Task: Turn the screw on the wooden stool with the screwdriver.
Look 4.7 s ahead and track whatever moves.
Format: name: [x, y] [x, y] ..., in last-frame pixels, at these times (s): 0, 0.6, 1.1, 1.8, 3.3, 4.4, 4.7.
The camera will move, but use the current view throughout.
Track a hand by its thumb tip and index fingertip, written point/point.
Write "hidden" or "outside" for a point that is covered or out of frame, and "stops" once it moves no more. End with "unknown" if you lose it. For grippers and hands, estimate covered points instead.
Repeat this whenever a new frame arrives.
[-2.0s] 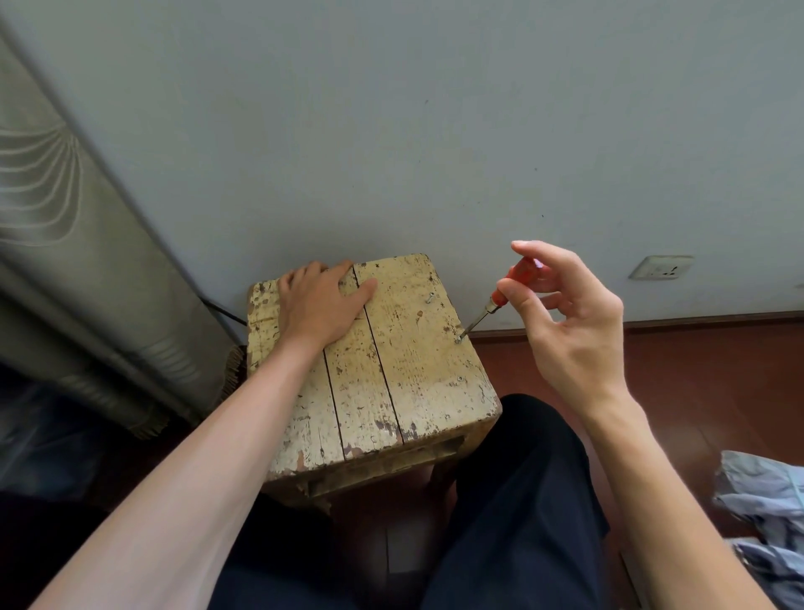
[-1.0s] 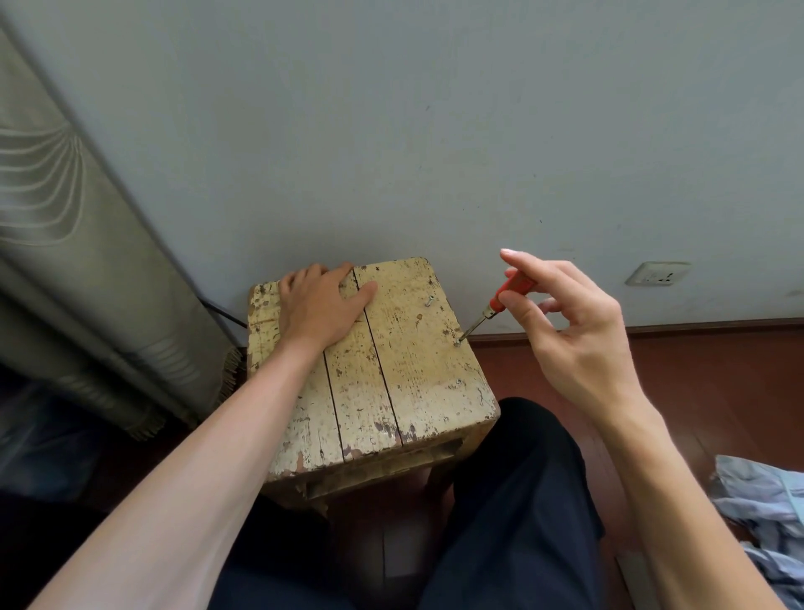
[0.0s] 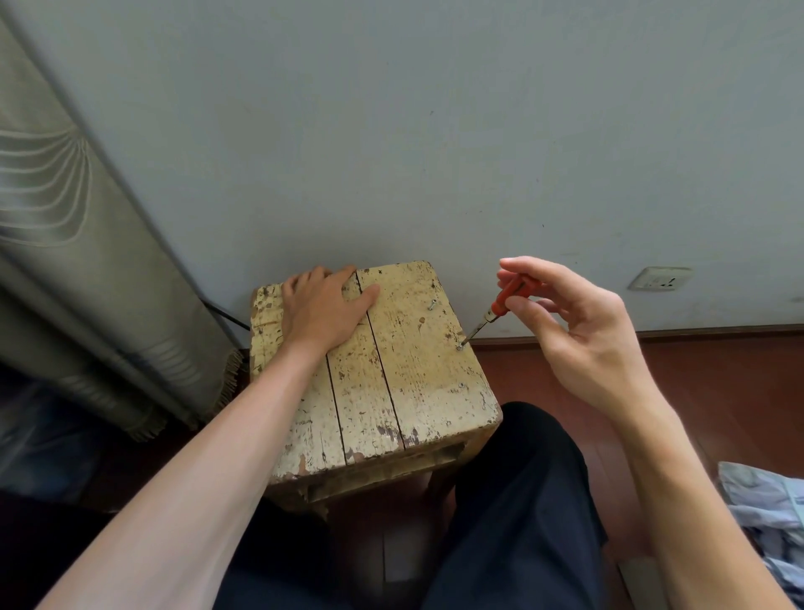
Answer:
right hand: [514, 307]/[504, 267] [502, 299]/[503, 261] [500, 304]/[503, 266] [504, 311]/[498, 271] [509, 313]/[502, 267] [497, 306]/[505, 277] [497, 291]/[510, 263]

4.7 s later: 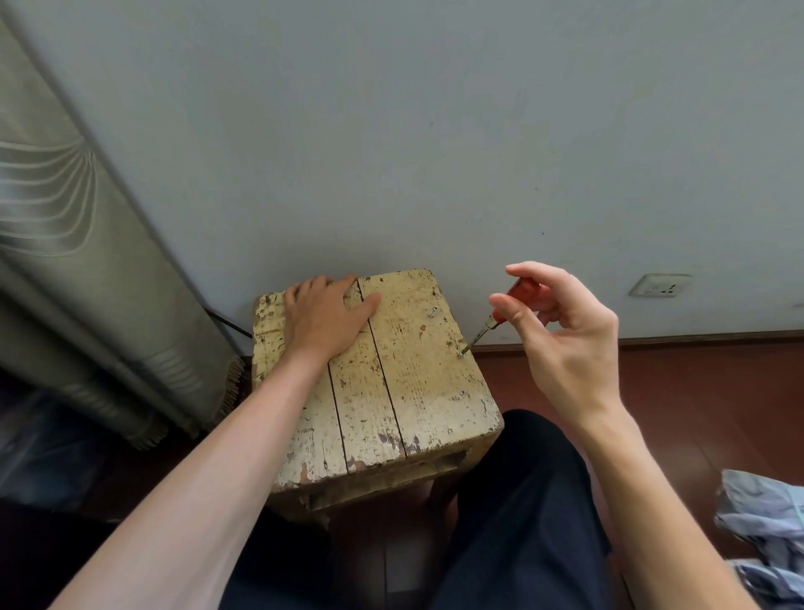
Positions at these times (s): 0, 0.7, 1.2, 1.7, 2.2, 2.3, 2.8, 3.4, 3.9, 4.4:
right hand: [497, 299]/[509, 272] [492, 303]/[518, 290] [509, 324]/[495, 282] [498, 309]/[507, 266] [506, 314]/[506, 284] [498, 308]/[508, 281] [503, 322]/[498, 290] [495, 300]/[507, 273] [508, 316]/[505, 283] [507, 323]/[495, 276]

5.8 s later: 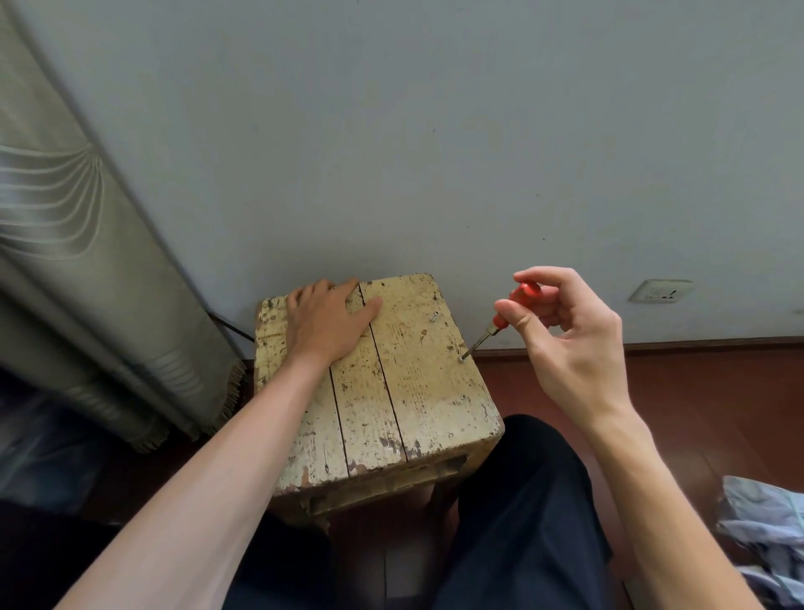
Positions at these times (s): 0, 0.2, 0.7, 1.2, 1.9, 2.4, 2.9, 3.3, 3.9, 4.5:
right hand: [501, 306]/[515, 284] [507, 320]/[503, 283] [500, 317]/[512, 291] [504, 335]/[494, 299] [494, 321]/[489, 272] [492, 320]/[502, 299] [496, 349]/[514, 320] [480, 338]/[513, 313] [489, 345]/[529, 329] [477, 335]/[523, 313]

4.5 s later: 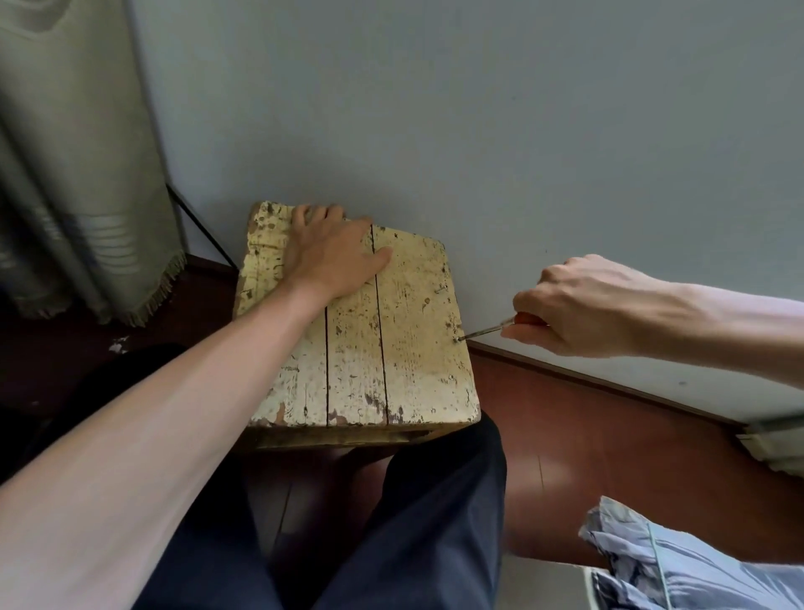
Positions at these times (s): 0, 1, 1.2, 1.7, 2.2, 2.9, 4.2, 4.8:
right hand: [500, 326]/[545, 320] [496, 320]/[553, 318] [502, 321]/[531, 307] [518, 331]/[528, 308] [504, 327]/[525, 311] [493, 318]/[553, 316] [497, 336]/[512, 315] [479, 285]/[542, 306]

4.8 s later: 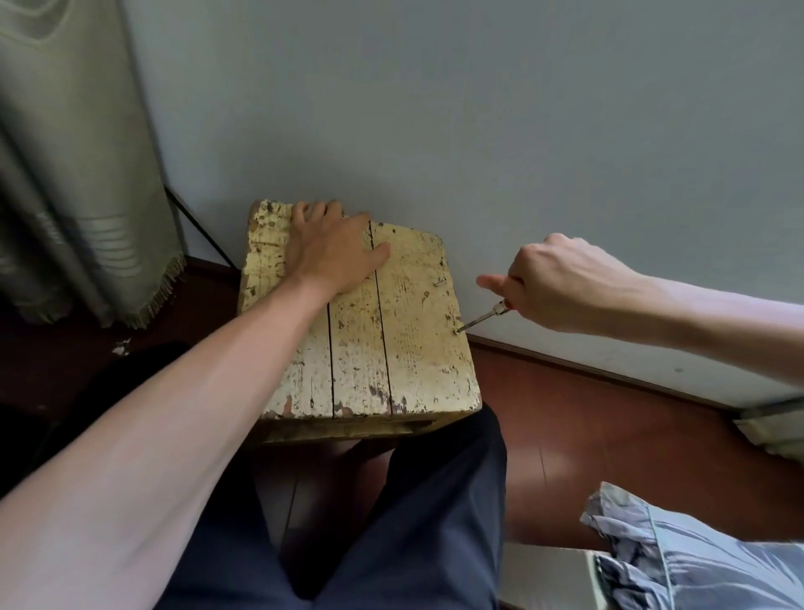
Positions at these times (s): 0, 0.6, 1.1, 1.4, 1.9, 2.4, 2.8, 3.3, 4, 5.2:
right hand: [477, 276]/[539, 294] [480, 276]/[544, 284] [488, 300]/[527, 291] [499, 291]/[548, 287] [490, 276]/[515, 291] [487, 270]/[550, 285] [494, 261]/[529, 265] [494, 266]/[542, 284] [506, 300]/[546, 272] [488, 254]/[545, 282]

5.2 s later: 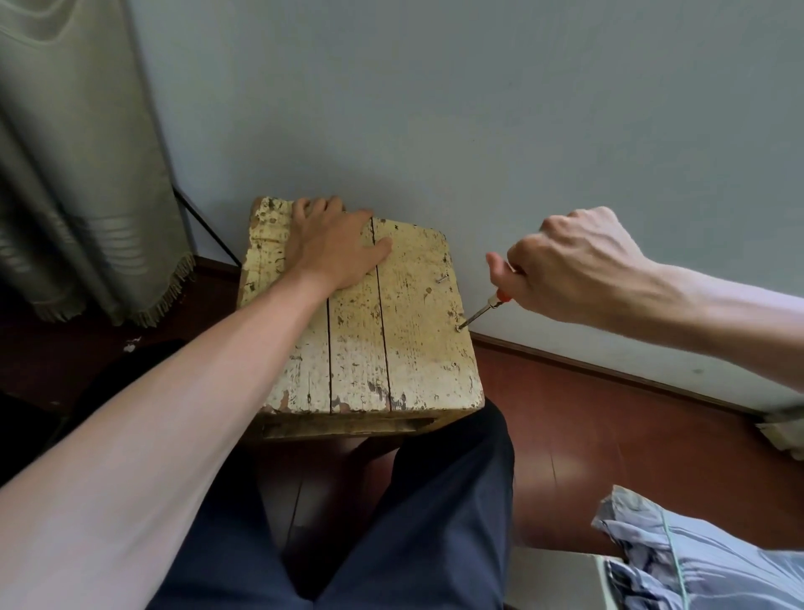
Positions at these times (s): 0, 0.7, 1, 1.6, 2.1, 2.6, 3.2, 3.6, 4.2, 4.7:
right hand: [489, 248]/[548, 276] [482, 272]/[548, 279] [493, 245]/[549, 269] [474, 274]/[543, 284] [506, 317]/[527, 280] [484, 258]/[546, 282] [497, 300]/[519, 272] [497, 243]/[552, 281] [506, 285]/[564, 268] [489, 244]/[555, 269]

